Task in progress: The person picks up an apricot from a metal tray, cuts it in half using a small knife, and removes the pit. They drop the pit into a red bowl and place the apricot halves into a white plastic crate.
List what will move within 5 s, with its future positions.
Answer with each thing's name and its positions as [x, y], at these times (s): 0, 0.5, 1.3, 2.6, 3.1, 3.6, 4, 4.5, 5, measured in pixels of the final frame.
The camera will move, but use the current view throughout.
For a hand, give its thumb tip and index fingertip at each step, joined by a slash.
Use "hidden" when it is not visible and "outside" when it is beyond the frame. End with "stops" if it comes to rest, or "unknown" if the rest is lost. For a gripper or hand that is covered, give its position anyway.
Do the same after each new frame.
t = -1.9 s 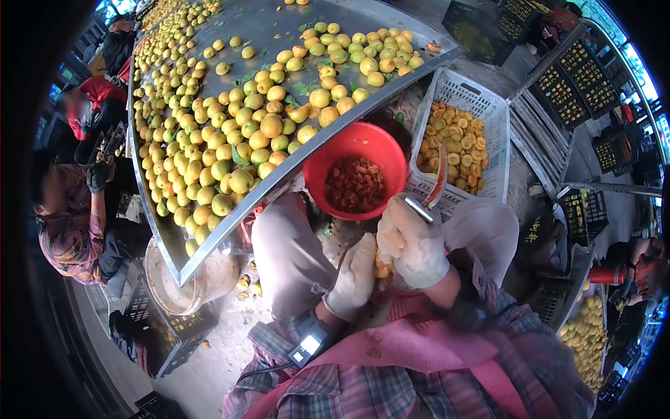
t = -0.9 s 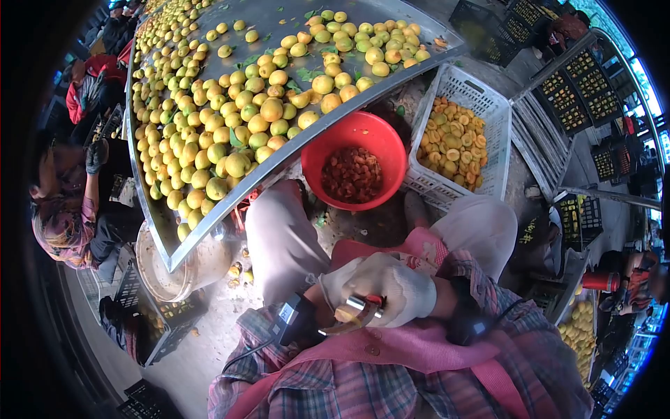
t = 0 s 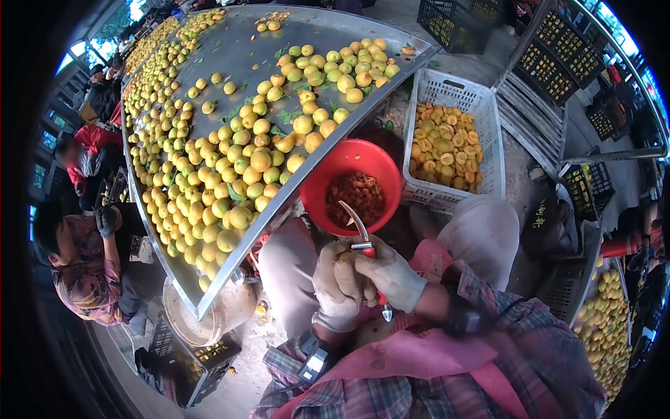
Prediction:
red-handled curved knife: [368, 251] [368, 250] [372, 241] [381, 225] [369, 246] [423, 205] [420, 152] [325, 122] [319, 125]
yellow apricot half: [347, 258] [344, 255] [337, 262] [270, 281] [336, 264] [401, 195] hidden hidden hidden
left hand: [346, 262]/[350, 245] [348, 260]/[343, 246] [309, 252]/[343, 247] [246, 272]/[270, 263] [352, 262]/[336, 252] [340, 237]/[358, 241] [313, 207]/[330, 209] stops
right hand: [352, 258]/[349, 250] [353, 260]/[346, 253] [354, 252]/[353, 242] [369, 226]/[365, 220] [353, 259]/[347, 248] [414, 198]/[405, 201] [404, 152]/[398, 148] [320, 134]/[325, 121] [316, 139]/[319, 115]

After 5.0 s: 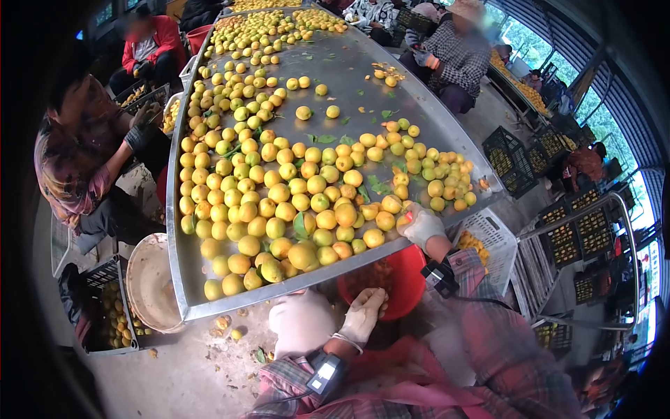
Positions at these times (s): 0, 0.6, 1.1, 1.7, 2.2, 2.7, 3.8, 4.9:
red-handled curved knife: [408, 216] [411, 299] [420, 308] [407, 311] [395, 315] [407, 323] [403, 330] [396, 321]
green-yellow apricot: [404, 221] [387, 299] [393, 316] [387, 320] [380, 325] [387, 318] [387, 325] [386, 318]
left hand: [380, 289]/[385, 295] [396, 310]/[402, 290] [401, 330]/[398, 298] [393, 331]/[394, 305] [390, 335]/[386, 308] [397, 329]/[390, 302] [395, 335]/[397, 317] [393, 326]/[398, 320]
right hand: [400, 227]/[411, 207] [397, 308]/[396, 273] [418, 314]/[405, 301] [404, 321]/[405, 299] [394, 325]/[395, 302] [415, 311]/[413, 343] [401, 344]/[409, 319] [392, 335]/[403, 307]

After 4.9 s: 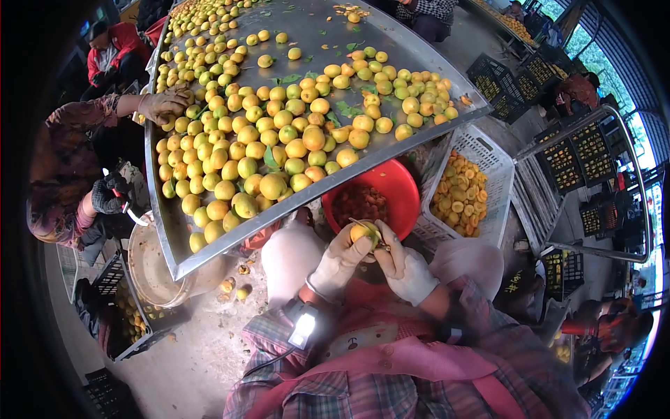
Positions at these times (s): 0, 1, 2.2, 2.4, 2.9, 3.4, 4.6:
green-yellow apricot: [363, 235] [368, 237] [365, 234] [361, 228] [363, 229] [362, 238] [383, 278]
left hand: [368, 240]/[378, 237] [373, 243]/[379, 238] [373, 242]/[370, 227] [365, 235]/[367, 226] [373, 234]/[372, 226] [377, 244]/[371, 234] [390, 282]/[392, 269]
right hand: [376, 256]/[383, 222] [377, 258]/[380, 233] [375, 252]/[378, 221] [370, 249]/[376, 217] [371, 250]/[376, 220] [373, 259]/[373, 233] [383, 297]/[371, 261]

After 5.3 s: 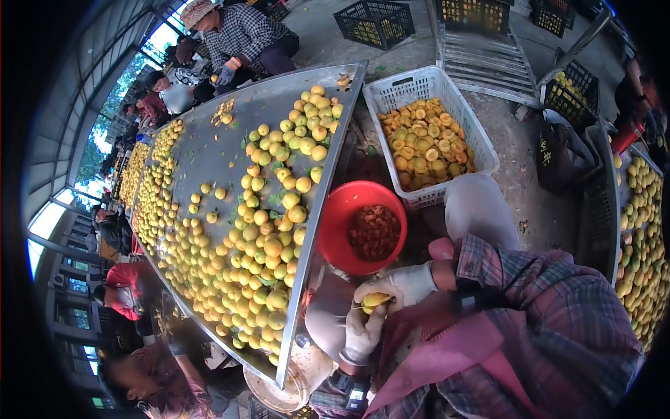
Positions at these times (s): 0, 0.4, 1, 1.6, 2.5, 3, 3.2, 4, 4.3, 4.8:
red-handled curved knife: hidden hidden [424, 234] [418, 229] [345, 246] [328, 267] [323, 266] [329, 258] [325, 280] [326, 282]
green-yellow apricot: [374, 302] [379, 304] [366, 296] [355, 281] [349, 289] [346, 293] [345, 295] [353, 291] [363, 295] [381, 292]
left hand: [381, 308]/[380, 298] [376, 317]/[372, 302] [362, 302]/[373, 290] [356, 287]/[349, 264] [359, 289]/[355, 277] [357, 290]/[354, 282] [355, 292]/[352, 284] [369, 291]/[364, 279] [378, 296]/[372, 282] [391, 297]/[389, 285]
right hand: [387, 313]/[359, 299] [396, 316]/[364, 304] [386, 220]/[383, 188] [395, 220]/[398, 187] [323, 253]/[313, 242] [313, 278]/[304, 265] [309, 279]/[300, 268] [316, 271]/[305, 263] [324, 301]/[314, 299] [325, 305]/[320, 306]

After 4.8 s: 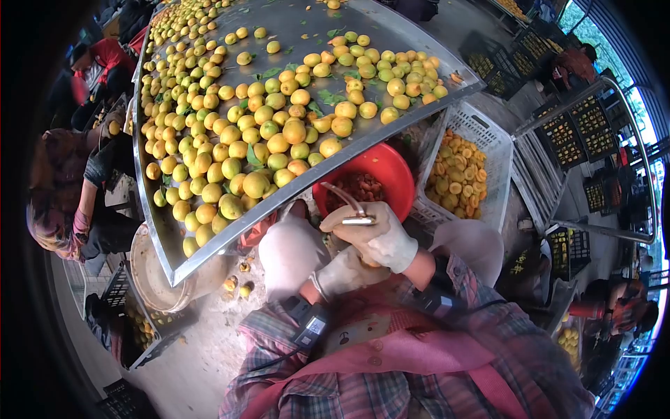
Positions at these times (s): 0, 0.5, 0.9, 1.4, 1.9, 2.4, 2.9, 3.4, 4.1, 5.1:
red-handled curved knife: [360, 215] [351, 236] [415, 216] [394, 238] [387, 235] [376, 234] [381, 231] [400, 201] [463, 188] [372, 124]
green-yellow apricot: [370, 262] [383, 275] [372, 238] [372, 237] [376, 241] [364, 233] [364, 227] [353, 222] [445, 182] hidden
left hand: [377, 273]/[381, 261] [376, 278]/[386, 256] [381, 258]/[378, 225] [384, 250]/[376, 220] [384, 246]/[384, 227] [362, 237]/[363, 223] [366, 233]/[365, 219] [343, 216]/[353, 210] [364, 222]/[367, 213] [344, 220]/[351, 209]
right hand: [338, 236]/[329, 234] [341, 261]/[330, 256] [394, 215]/[387, 205] [379, 232]/[376, 230] [372, 240]/[365, 244] [360, 250]/[359, 247] [362, 243]/[359, 240] [380, 207]/[385, 193] [449, 187]/[446, 186] [353, 128]/[357, 117]

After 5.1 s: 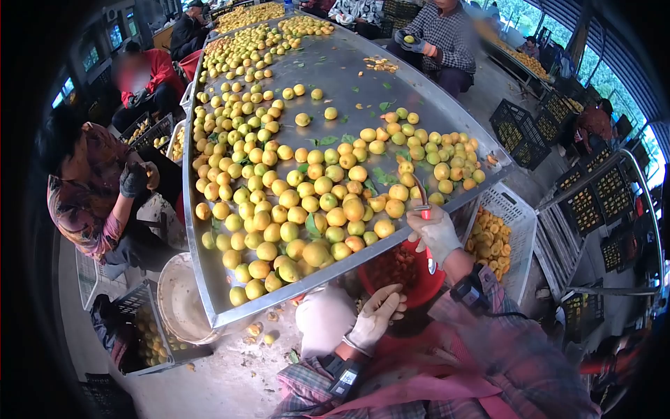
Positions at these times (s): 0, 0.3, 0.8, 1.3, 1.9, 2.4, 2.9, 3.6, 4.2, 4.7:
red-handled curved knife: [426, 214] [407, 184] [410, 177] [430, 270] [424, 297] [416, 305] stops
yellow-orange apricot: [399, 193] [399, 193] [402, 186] [413, 273] [395, 294] [397, 294] [404, 302] stops
left hand: [395, 296]/[400, 286] [390, 294]/[398, 285] [392, 293]/[400, 284] [396, 296]/[395, 277] [392, 297]/[400, 284] [389, 297]/[405, 289] [403, 307]/[416, 300] [410, 308]/[412, 300] [406, 305]/[411, 291] [409, 308]/[408, 294]
right hand: [411, 217]/[413, 205] [399, 193]/[403, 181] [396, 188]/[402, 179] [425, 262]/[413, 270] [419, 288]/[407, 289] [412, 318]/[415, 290] stops

